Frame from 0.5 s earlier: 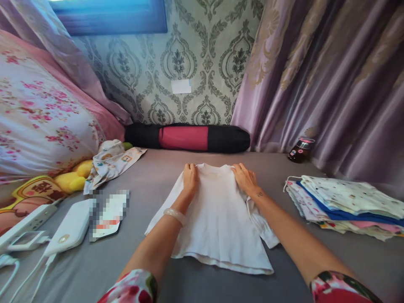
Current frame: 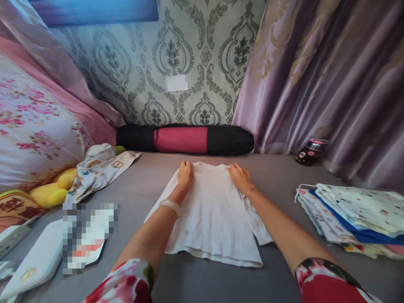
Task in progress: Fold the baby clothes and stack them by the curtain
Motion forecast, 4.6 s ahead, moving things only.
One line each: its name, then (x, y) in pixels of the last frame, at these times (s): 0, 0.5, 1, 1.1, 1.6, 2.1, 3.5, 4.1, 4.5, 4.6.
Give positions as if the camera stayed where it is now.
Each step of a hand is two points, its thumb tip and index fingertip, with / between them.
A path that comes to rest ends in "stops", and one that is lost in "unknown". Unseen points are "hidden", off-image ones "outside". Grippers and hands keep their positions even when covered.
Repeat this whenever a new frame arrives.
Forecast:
white long-sleeved baby shirt: (213, 209) (211, 207) (211, 208) (210, 206) (209, 201) (210, 202) (207, 202) (212, 203) stops
left hand: (190, 167)/(191, 168) (196, 166)/(193, 165) (196, 166)/(190, 165) (189, 166)/(186, 163) (161, 190)/(158, 192) (163, 207)/(156, 204) (141, 171)/(143, 169) (195, 192)/(196, 186) (200, 193)/(198, 184) (200, 193)/(197, 184)
right hand: (228, 169)/(229, 169) (224, 167)/(225, 167) (224, 168)/(227, 168) (229, 169)/(230, 166) (259, 197)/(260, 198) (257, 233)/(255, 222) (294, 197)/(297, 191) (245, 175)/(243, 173) stops

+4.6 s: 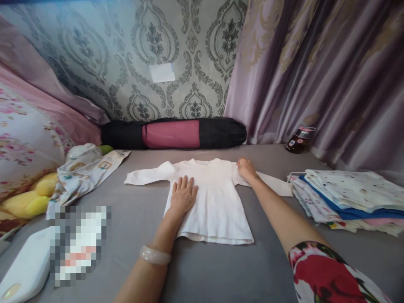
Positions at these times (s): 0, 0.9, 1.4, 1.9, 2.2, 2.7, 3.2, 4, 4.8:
left hand: (196, 188)/(192, 179) (190, 184)/(182, 176) (177, 188)/(173, 180) (170, 209)/(164, 211) (168, 211)/(164, 217) (166, 214)/(161, 222) (171, 225)/(162, 235) (158, 225)/(151, 232) (192, 197)/(187, 186)
right hand: (237, 164)/(237, 165) (213, 172)/(217, 165) (240, 183)/(238, 187) (231, 185)/(235, 186) (236, 185)/(236, 186) (239, 198)/(243, 207) (244, 230)/(252, 242) (249, 230)/(243, 229) (217, 204)/(223, 190)

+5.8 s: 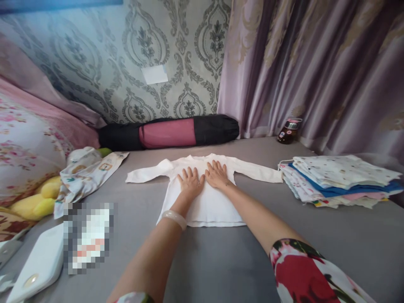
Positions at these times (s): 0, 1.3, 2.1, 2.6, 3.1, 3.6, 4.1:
left hand: (203, 176)/(195, 168) (201, 167)/(195, 161) (201, 167)/(195, 161) (201, 167)/(195, 161) (201, 167)/(195, 161) (211, 168)/(213, 161) (230, 170)/(228, 162)
right hand: (207, 171)/(208, 163) (207, 182)/(209, 172) (249, 166)/(244, 163) (262, 172)/(261, 168) (259, 168)/(256, 167) (239, 162)/(239, 163) unknown

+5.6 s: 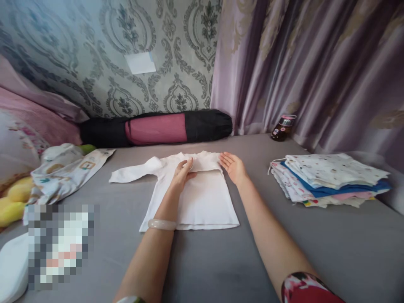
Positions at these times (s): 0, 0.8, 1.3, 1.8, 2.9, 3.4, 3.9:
right hand: (229, 155)/(226, 153) (219, 158)/(216, 156) (199, 165)/(204, 158) (203, 163)/(210, 156) (206, 159)/(212, 153) (201, 158)/(208, 152) (197, 160)/(203, 153)

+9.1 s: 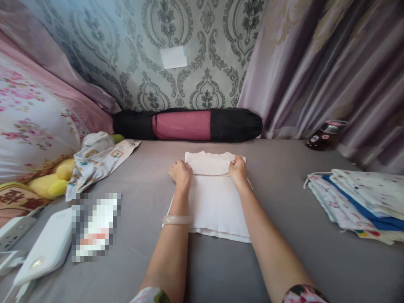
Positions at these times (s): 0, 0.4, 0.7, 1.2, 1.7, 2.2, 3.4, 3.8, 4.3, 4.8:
left hand: (186, 164)/(186, 164) (207, 166)/(210, 162) (207, 165)/(205, 161) (203, 162)/(198, 156) (199, 163)/(197, 157) (210, 167)/(211, 160) (203, 162)/(199, 162) (186, 171)/(180, 172) (181, 176)/(180, 178) unknown
right hand: (231, 162)/(233, 156) (211, 169)/(207, 162) (212, 168)/(211, 162) (222, 166)/(226, 160) (221, 166)/(227, 160) (214, 166)/(213, 158) (228, 163)/(225, 161) (250, 173)/(247, 176) (250, 183)/(248, 185) (248, 181)/(248, 184)

